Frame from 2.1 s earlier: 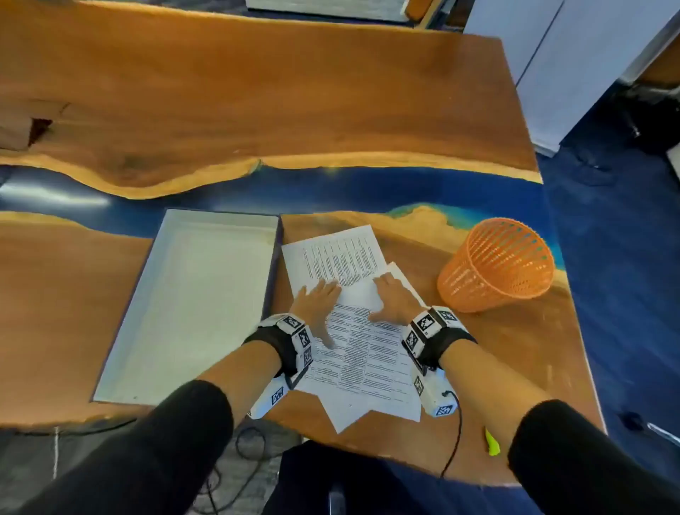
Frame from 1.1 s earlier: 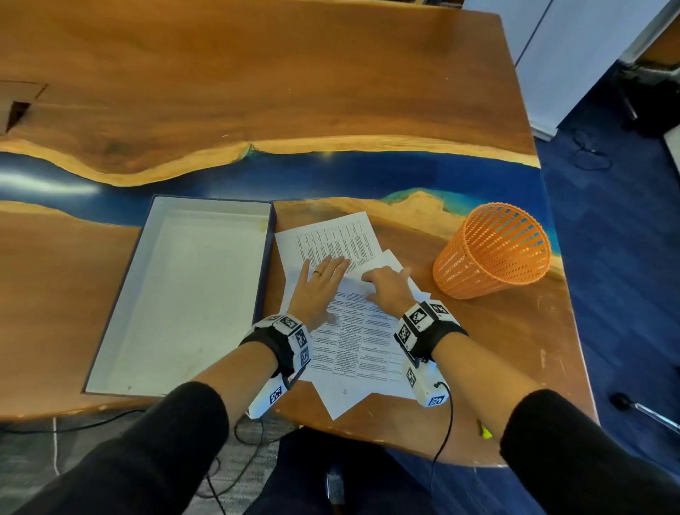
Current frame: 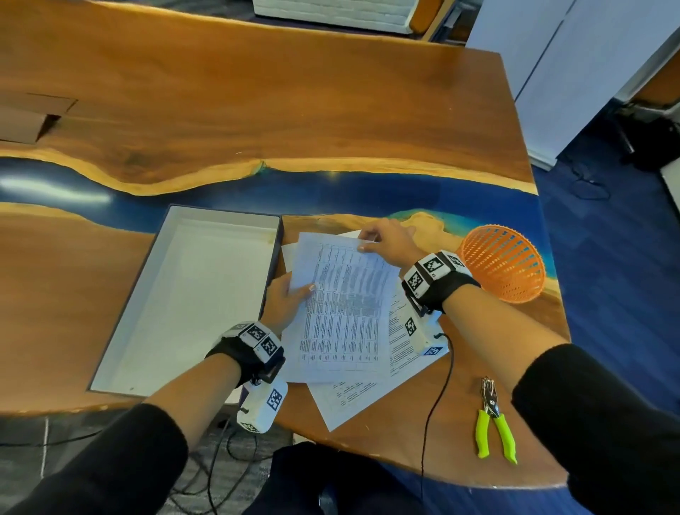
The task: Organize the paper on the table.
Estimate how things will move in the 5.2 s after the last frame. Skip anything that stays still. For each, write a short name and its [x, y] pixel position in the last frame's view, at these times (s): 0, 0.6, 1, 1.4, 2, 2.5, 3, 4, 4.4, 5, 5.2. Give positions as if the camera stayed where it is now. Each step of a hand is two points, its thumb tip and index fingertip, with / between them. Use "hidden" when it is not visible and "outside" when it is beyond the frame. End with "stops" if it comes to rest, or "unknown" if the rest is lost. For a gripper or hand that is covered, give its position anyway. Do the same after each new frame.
printed paper sheet: [340, 308] [293, 298] [300, 297] [299, 294] [298, 243] hidden hidden hidden hidden hidden hidden
printed paper sheet: [382, 366] [382, 366] [355, 349] [360, 348] [311, 375] [335, 333] [325, 286] [343, 224] [320, 233] [301, 226] [301, 224]
printed paper sheet: [290, 255] [290, 255] [290, 255] [290, 255] [290, 255] [290, 255] [290, 255] [290, 255] [290, 255] [290, 255] [347, 306]
left hand: [315, 286]/[315, 280] [260, 274]/[255, 275] [267, 271]/[262, 270] [267, 270]/[259, 266] [302, 266]/[298, 269] [318, 263]/[324, 257] [284, 248]/[283, 235] [312, 246]/[304, 226] [293, 239]/[293, 228] [276, 245]/[277, 237] [277, 245]/[276, 237]
right hand: [354, 248]/[357, 246] [379, 301]/[407, 279] [381, 308]/[407, 286] [393, 264]/[389, 264] [334, 235]/[348, 235] [338, 239]/[343, 219] [379, 247]/[386, 225] [378, 247]/[378, 238] [376, 266]/[374, 257] [364, 292]/[389, 271] [365, 294]/[383, 278]

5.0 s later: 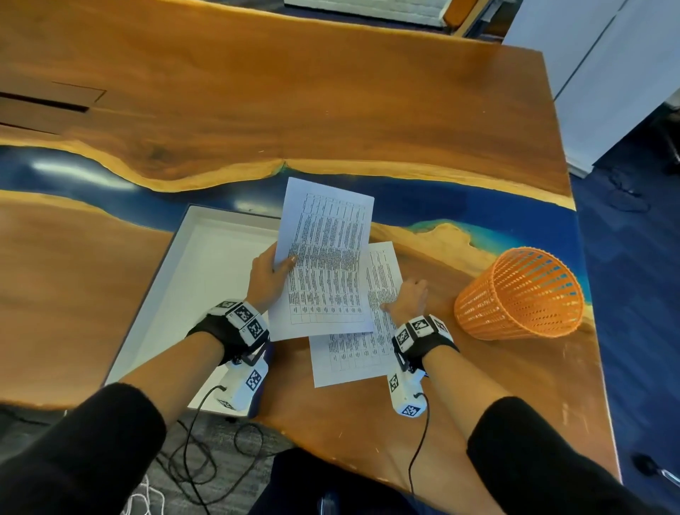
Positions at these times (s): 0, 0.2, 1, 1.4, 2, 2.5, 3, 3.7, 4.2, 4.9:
printed paper sheet: [324, 260] [324, 260] [324, 270] [337, 313] hidden hidden hidden hidden hidden hidden
printed paper sheet: [361, 324] [363, 323] [413, 220] [377, 222] [363, 266] [374, 226] [382, 230] [384, 291] [418, 357] [420, 361]
green-handled hole punch: [515, 491] [515, 491] [515, 491] [515, 491] [515, 491] [515, 491] [515, 491] [515, 491] [521, 485] [528, 479]
left hand: [293, 255]/[294, 246] [294, 255]/[294, 246] [292, 263]/[292, 252] [311, 258]/[311, 252] [304, 230]/[332, 238] [334, 230]/[327, 214] [328, 236]/[324, 220] [336, 268]/[335, 261] [371, 340]/[368, 312] [373, 339]/[368, 313]
right hand: [381, 306]/[409, 285] [383, 309]/[403, 293] [459, 208]/[452, 212] [420, 213]/[417, 214] [398, 253]/[406, 238] [407, 241]/[416, 229] [422, 254]/[424, 240] [431, 284]/[428, 279] [456, 357]/[452, 353] [485, 445]/[525, 446]

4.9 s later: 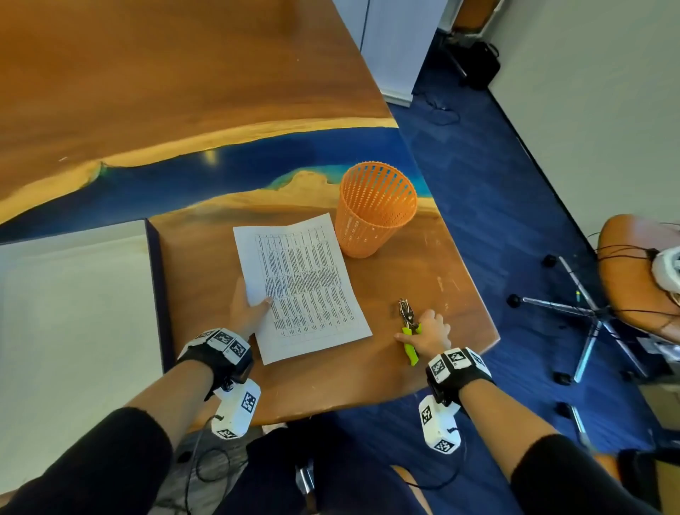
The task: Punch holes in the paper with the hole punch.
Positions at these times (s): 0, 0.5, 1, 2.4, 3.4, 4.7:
printed paper sheet: [301, 287] [237, 248] [174, 205] [205, 206] [214, 203] [210, 203]
green-handled hole punch: [410, 331] [321, 296] [185, 333] [182, 331] [186, 330] [192, 330]
left hand: [272, 298]/[258, 278] [217, 260]/[192, 245] [151, 229]/[117, 217] [182, 227]/[153, 212] [193, 227]/[164, 211] [184, 232]/[156, 213]
right hand: [395, 335]/[422, 321] [327, 292]/[327, 291] [225, 322]/[226, 325] [222, 326]/[223, 332] [227, 326]/[228, 310] [234, 320]/[231, 288]

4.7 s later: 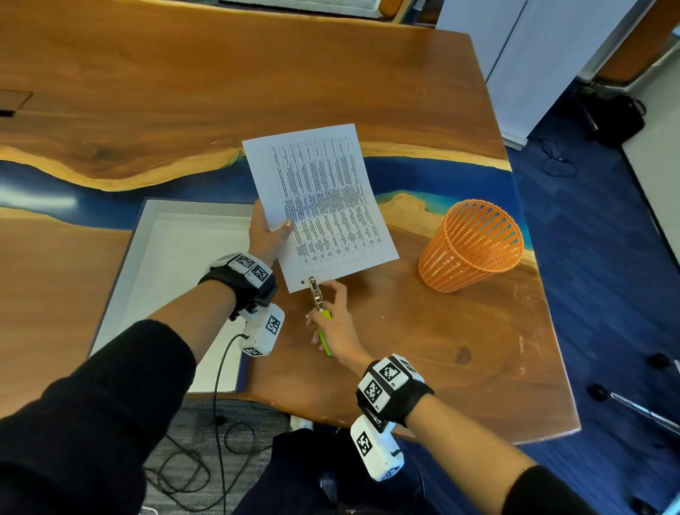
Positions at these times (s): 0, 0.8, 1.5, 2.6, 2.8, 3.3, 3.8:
green-handled hole punch: [322, 313] [338, 309] [338, 306] [341, 299] [341, 300] [349, 300] [368, 303]
right hand: [315, 314]/[320, 284] [332, 311]/[333, 317] [330, 312]/[335, 317] [334, 304]/[334, 270] [335, 303]/[336, 267] [343, 304]/[345, 276] [359, 305]/[359, 310]

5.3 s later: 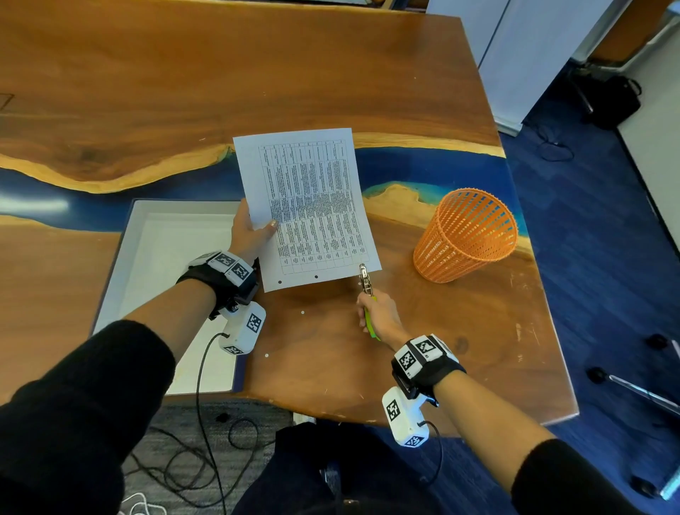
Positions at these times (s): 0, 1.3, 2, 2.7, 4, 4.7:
printed paper sheet: [307, 207] [316, 211] [316, 224] [331, 233] [349, 218] [178, 286]
green-handled hole punch: [368, 299] [385, 301] [452, 323] [457, 336] stops
left hand: [281, 220]/[264, 198] [289, 222]/[274, 201] [290, 233]/[275, 210] [296, 246]/[291, 222] [293, 231]/[292, 218] [104, 294]/[117, 289]
right hand: [359, 301]/[360, 307] [375, 308]/[372, 271] [437, 328]/[460, 324] [377, 229]/[389, 216] [398, 228]/[399, 214] [228, 282]/[228, 274]

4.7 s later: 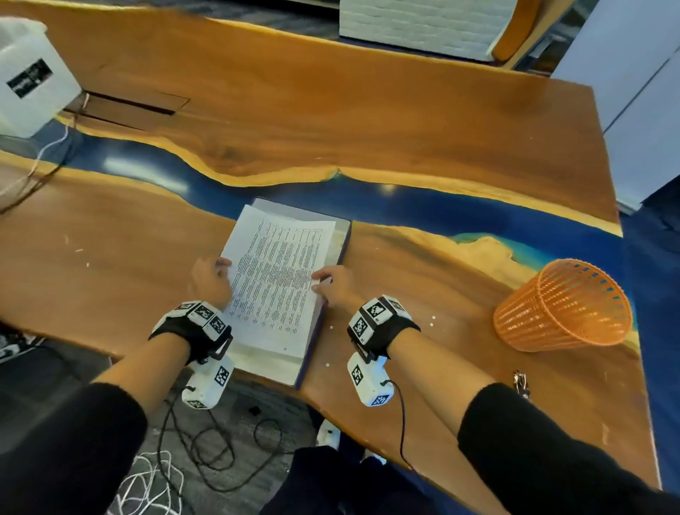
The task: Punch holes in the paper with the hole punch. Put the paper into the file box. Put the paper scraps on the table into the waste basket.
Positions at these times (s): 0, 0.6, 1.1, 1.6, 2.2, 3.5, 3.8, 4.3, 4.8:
printed paper sheet: [274, 278] [278, 301] stops
left hand: [218, 268]/[227, 267] [299, 262]/[296, 250] [407, 396]/[423, 337] [412, 412]/[436, 347] [411, 414]/[436, 347] [435, 390]/[450, 341] [437, 385]/[451, 342] [428, 379]/[444, 334] [411, 370]/[408, 310]
right hand: [315, 287]/[315, 280] [363, 291]/[358, 288] [464, 381]/[464, 375] [448, 397]/[448, 392] [450, 396]/[448, 396] [494, 297]/[494, 297] [568, 283]/[568, 288] [566, 272]/[570, 278] [453, 321]/[449, 319]

